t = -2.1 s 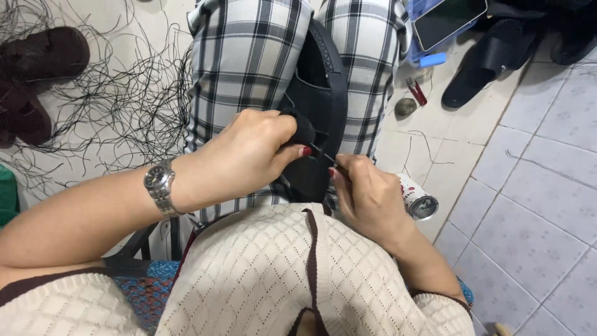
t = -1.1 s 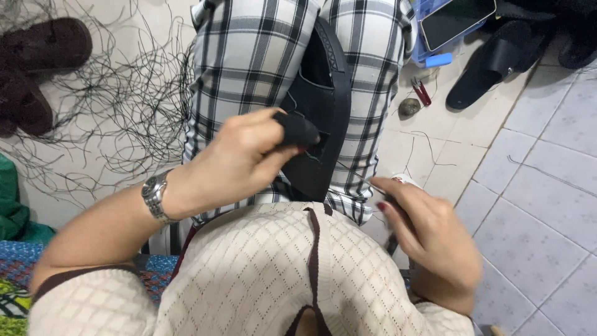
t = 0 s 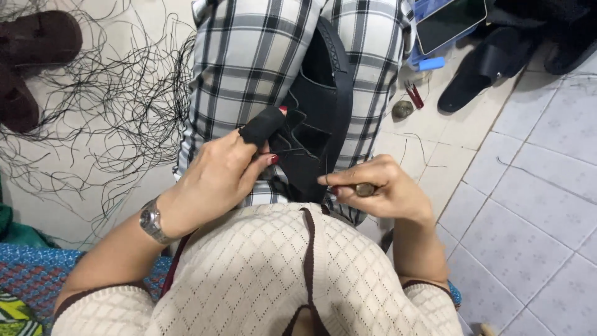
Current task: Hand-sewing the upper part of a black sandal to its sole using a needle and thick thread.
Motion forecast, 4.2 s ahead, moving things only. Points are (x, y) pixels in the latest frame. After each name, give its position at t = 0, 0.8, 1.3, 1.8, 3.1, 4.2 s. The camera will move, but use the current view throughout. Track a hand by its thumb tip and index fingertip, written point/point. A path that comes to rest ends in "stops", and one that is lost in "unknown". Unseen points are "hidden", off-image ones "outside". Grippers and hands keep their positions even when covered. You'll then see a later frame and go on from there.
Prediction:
wooden-handled sewing awl: (362, 189) (375, 185) (361, 182) (563, 197) (364, 161) (342, 137)
thick black sewing thread: (303, 154) (292, 138) (291, 147) (301, 141) (317, 139) (313, 135)
left hand: (268, 159)/(261, 159) (257, 158)/(227, 138) (249, 216)/(274, 145) (27, 33)/(27, 47) (298, 93)/(305, 131) (306, 181)/(294, 155)
right hand: (339, 189)/(322, 182) (338, 195)/(353, 152) (322, 181)/(320, 168) outside (334, 147)/(350, 135) (320, 128)/(352, 78)

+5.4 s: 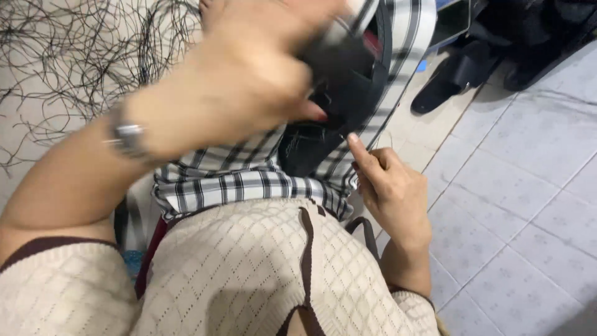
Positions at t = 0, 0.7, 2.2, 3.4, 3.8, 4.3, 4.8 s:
black sandal being stitched: (340, 93) (348, 92) (352, 95) (353, 90) (353, 87) (356, 86) (350, 93)
wooden-handled sewing awl: (360, 157) (363, 152) (362, 150) (392, 179) (384, 168) (389, 155) (513, 213)
thick black sewing thread: (322, 133) (322, 133) (322, 133) (354, 151) (342, 150) (349, 146) (332, 135)
left hand: (312, 112)/(319, 40) (348, 118)/(346, 76) (377, 55)/(356, 76) (323, 150)/(310, 156) (339, 135)/(318, 143) (315, 142)/(307, 141) outside
right hand: (366, 163)/(353, 139) (370, 162)/(356, 134) (355, 156)/(354, 131) (393, 192)/(387, 167) (352, 171)/(356, 163) (364, 160)/(357, 158) (561, 224)/(550, 215)

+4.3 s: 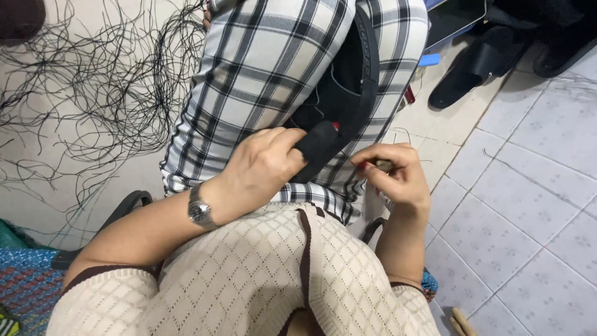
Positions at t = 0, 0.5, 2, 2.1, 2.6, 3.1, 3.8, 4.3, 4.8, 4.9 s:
wooden-handled sewing awl: (382, 166) (536, 219) (369, 189) (377, 190) (382, 166) (374, 185) (373, 170) (361, 163) (356, 157) (350, 157)
thick black sewing thread: (341, 159) (321, 151) (331, 165) (333, 166) (340, 148) (293, 128) (326, 149) (326, 149) (321, 145) (321, 138)
left hand: (305, 157)/(296, 157) (42, 30)/(27, 40) (326, 143)/(300, 151) (327, 142)/(299, 151) (325, 138)/(301, 149) (35, 46)/(19, 53) (323, 136)/(318, 120) (312, 163)/(320, 116) (315, 168)/(284, 163) (312, 187)/(298, 183)
right hand: (357, 172)/(350, 170) (593, 233)/(579, 222) (336, 170)/(337, 175) (344, 168)/(343, 171) (347, 152)/(351, 154) (368, 185)/(360, 167) (372, 180)/(351, 143) (358, 171)/(350, 148) (353, 167)/(352, 157) (354, 166)/(350, 159)

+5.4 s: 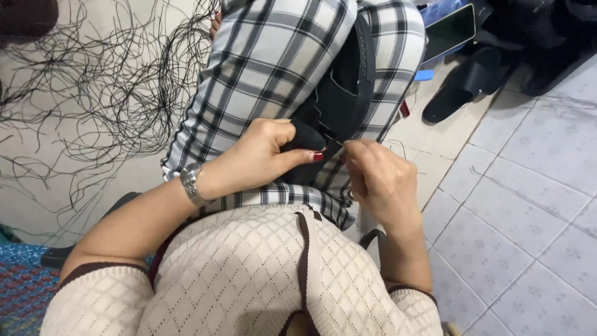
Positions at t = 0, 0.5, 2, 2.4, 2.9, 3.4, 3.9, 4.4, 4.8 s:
wooden-handled sewing awl: (345, 147) (383, 178) (514, 213) (364, 166) (368, 166) (372, 158) stops
thick black sewing thread: (324, 138) (338, 155) (342, 139) (327, 153) (334, 144) (335, 132) (309, 149) (303, 133) (324, 140)
left hand: (317, 158)/(306, 157) (325, 139)/(301, 149) (262, 121)/(259, 96) (313, 162)/(276, 162) (323, 136)/(289, 147) (328, 115)/(300, 129) (227, 122)/(203, 122) (132, 30)/(103, 6) (315, 165)/(303, 124)
right hand: (351, 161)/(343, 145) (348, 177)/(351, 173) (521, 175)/(532, 174) (337, 155)/(346, 146) (341, 149)/(341, 154) (347, 138)/(347, 147) (350, 272)/(319, 265) (366, 161)/(349, 141) (371, 169)/(350, 137)

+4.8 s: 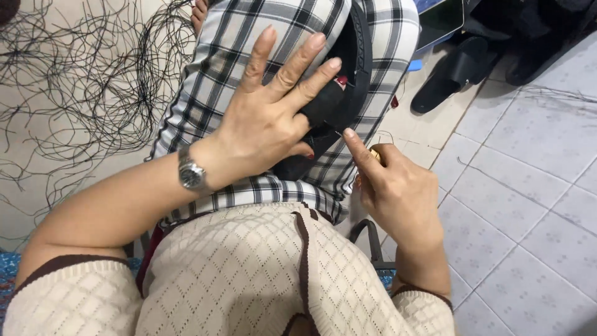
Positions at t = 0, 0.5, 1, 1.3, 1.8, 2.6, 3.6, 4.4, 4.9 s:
wooden-handled sewing awl: (371, 153) (359, 149) (353, 144) (351, 140) (345, 143) (372, 160) (394, 155) (374, 170) (450, 163)
thick black sewing thread: (318, 136) (318, 136) (318, 136) (318, 136) (319, 126) (329, 149) (346, 150) (317, 131) (326, 135)
left hand: (311, 159)/(298, 118) (309, 154)/(307, 110) (315, 157)/(306, 108) (321, 164)/(316, 101) (307, 183)/(312, 181) (320, 137)/(306, 128) (314, 142)/(298, 142) (254, 123)/(245, 111) (297, 143)/(258, 138)
right hand: (369, 163)/(348, 131) (361, 155)/(345, 131) (352, 152)/(346, 134) (345, 145)/(345, 131) (344, 149)/(347, 145) (340, 157)/(342, 152) (364, 155)/(367, 151) (398, 150)/(404, 147) (442, 148)/(459, 135)

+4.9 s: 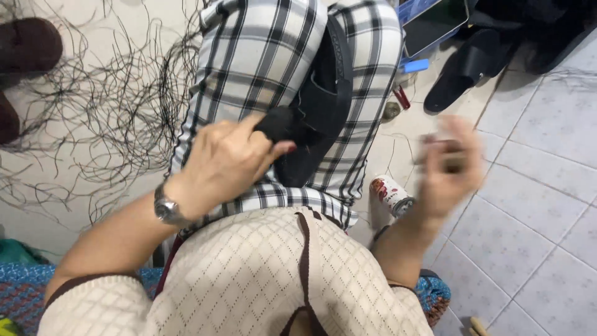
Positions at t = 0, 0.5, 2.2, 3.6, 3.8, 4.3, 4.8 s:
wooden-handled sewing awl: (451, 159) (359, 159) (359, 152) (343, 144) (341, 140) (340, 138) (382, 163)
thick black sewing thread: (322, 140) (316, 148) (295, 126) (313, 140) (308, 125) (308, 131) (335, 150)
left hand: (293, 148)/(256, 146) (303, 140)/(276, 154) (148, 67)/(86, 7) (322, 173)/(296, 129) (303, 154)/(277, 157) (297, 142)/(293, 143) (316, 137)/(299, 144)
right hand: (442, 144)/(457, 130) (325, 148)/(330, 149) (359, 154)/(339, 134) (338, 150)/(335, 131) (342, 149)/(346, 140) (344, 143)/(343, 139) (353, 157)/(354, 147)

